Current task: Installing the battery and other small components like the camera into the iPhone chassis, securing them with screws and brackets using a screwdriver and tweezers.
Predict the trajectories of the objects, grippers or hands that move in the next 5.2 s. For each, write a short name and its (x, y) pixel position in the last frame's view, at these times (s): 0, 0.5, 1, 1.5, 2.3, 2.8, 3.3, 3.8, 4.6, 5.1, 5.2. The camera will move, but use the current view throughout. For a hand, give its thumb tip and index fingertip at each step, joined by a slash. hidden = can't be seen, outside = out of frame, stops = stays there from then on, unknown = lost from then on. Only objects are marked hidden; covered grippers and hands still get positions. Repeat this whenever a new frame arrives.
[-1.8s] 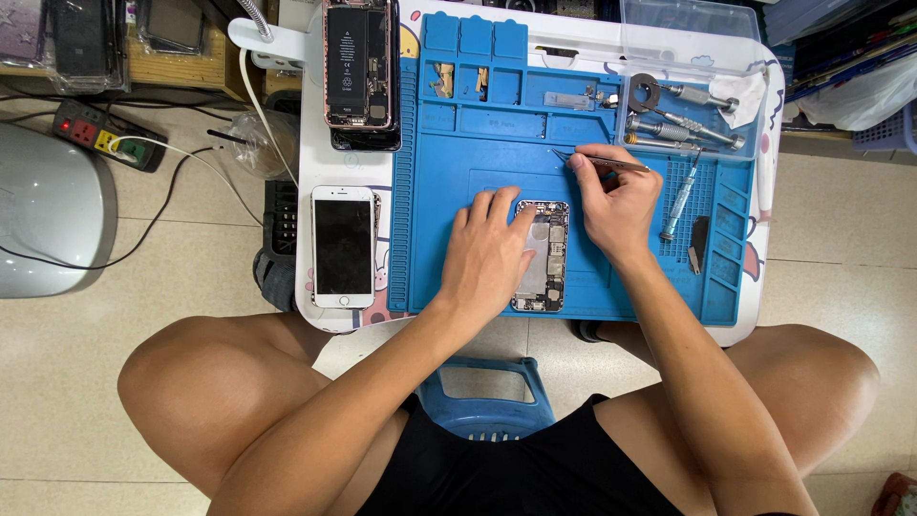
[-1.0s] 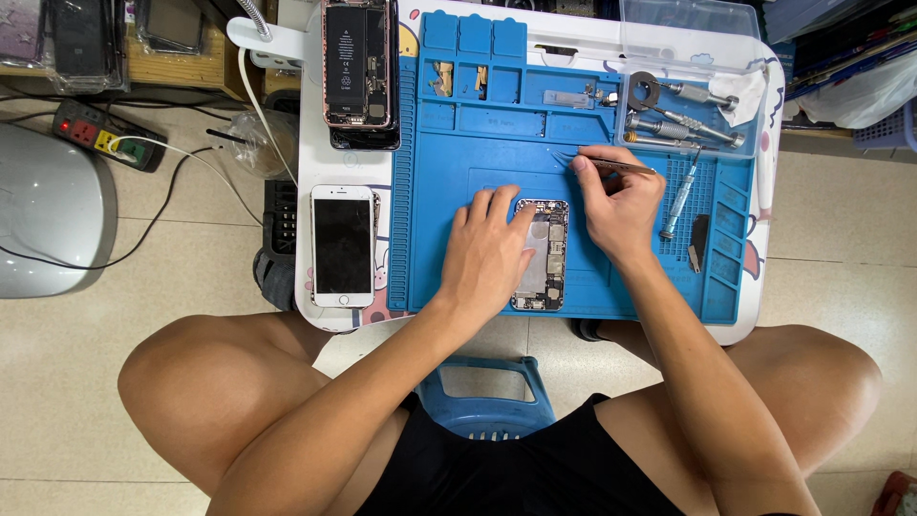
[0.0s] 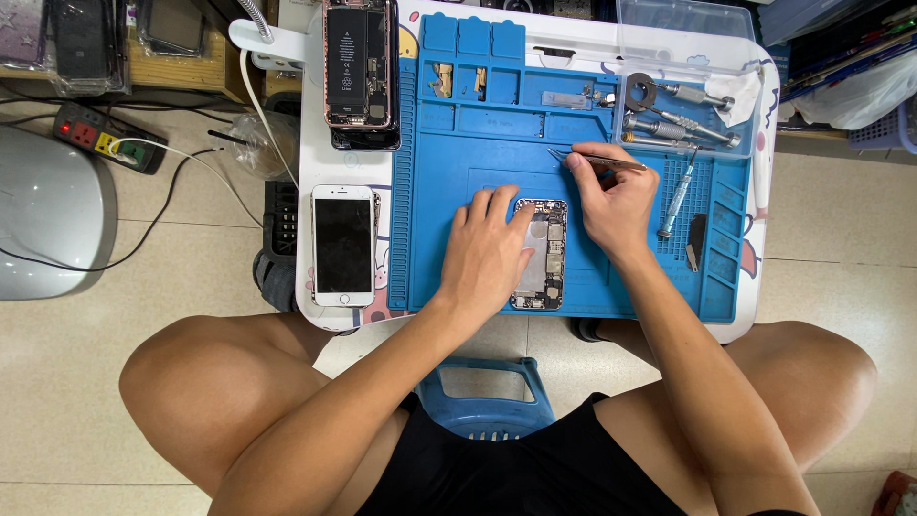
curved metal tweezers: (599, 161) (605, 165) (634, 166) (609, 165) (610, 160) (611, 164) (609, 166) (608, 165) (614, 218) (635, 221) (636, 224)
right hand: (574, 155)/(572, 149) (579, 157)/(577, 154) (603, 156)/(599, 151) (585, 159)/(584, 154) (587, 153)/(584, 149) (584, 156)/(583, 153) (584, 160)/(582, 157) (583, 159)/(583, 156) (584, 212)/(583, 210) (636, 208)/(626, 196) (644, 209)/(629, 198)

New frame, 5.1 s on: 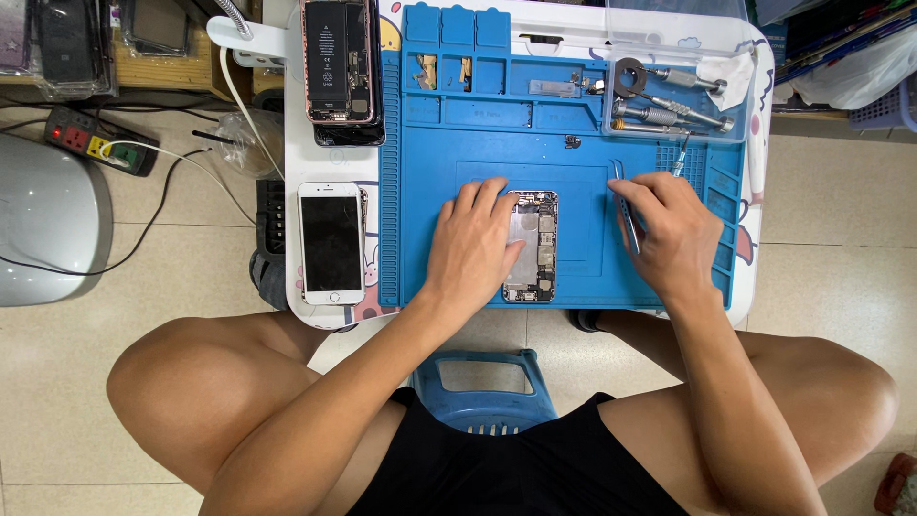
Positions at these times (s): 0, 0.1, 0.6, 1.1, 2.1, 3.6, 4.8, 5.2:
light blue precision screwdriver: (679, 165) (679, 165) (679, 165) (684, 173) (559, 182) (538, 186) (535, 192) (531, 192)
right hand: (627, 196)/(616, 184) (635, 197)/(619, 186) (631, 201)/(614, 189) (676, 172)/(684, 154) (551, 189)/(569, 183) (539, 177)/(540, 162) (536, 179)/(536, 172) (532, 183)/(535, 173)

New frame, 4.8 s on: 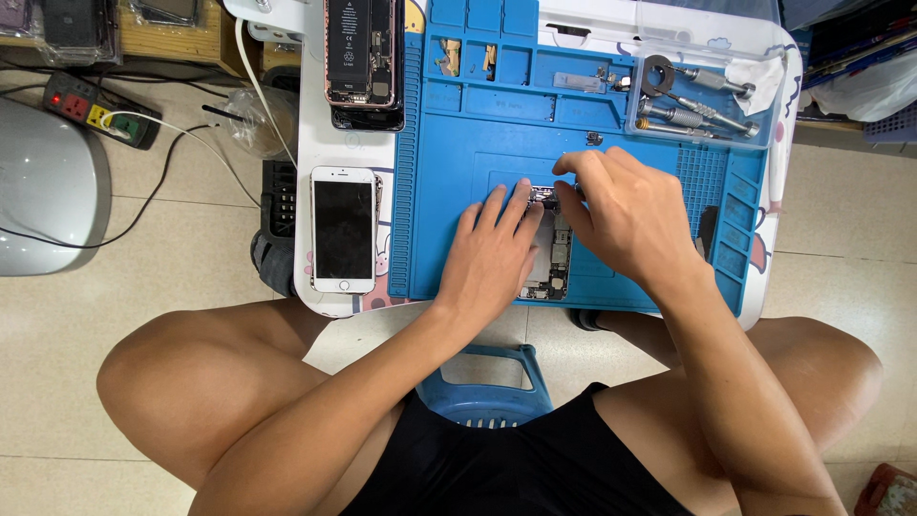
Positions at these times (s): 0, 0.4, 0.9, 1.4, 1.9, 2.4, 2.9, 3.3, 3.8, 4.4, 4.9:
light blue precision screwdriver: (573, 192) (571, 192) (565, 192) (565, 191) (565, 192) (566, 193) (571, 191) (592, 185) (704, 159) (697, 161) (692, 174)
right hand: (560, 177)/(561, 169) (556, 180)/(560, 170) (556, 188)/(560, 177) (561, 195)/(561, 182) (560, 194)/(565, 183) (556, 201)/(562, 181) (561, 197)/(565, 181) (572, 188)/(585, 176) (702, 156)/(710, 147) (696, 161)/(714, 151) (628, 208)/(614, 205)

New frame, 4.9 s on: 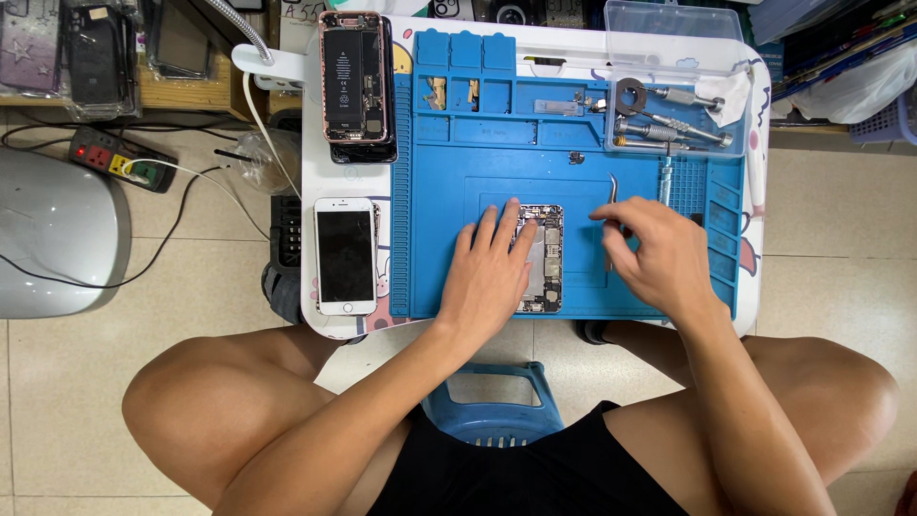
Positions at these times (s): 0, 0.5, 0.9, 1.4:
curved metal tweezers: (610, 225) (610, 221) (591, 217) (582, 217)
right hand: (609, 221)/(596, 219) (583, 218)/(583, 217) (570, 204)/(566, 211) (562, 207)/(560, 214)

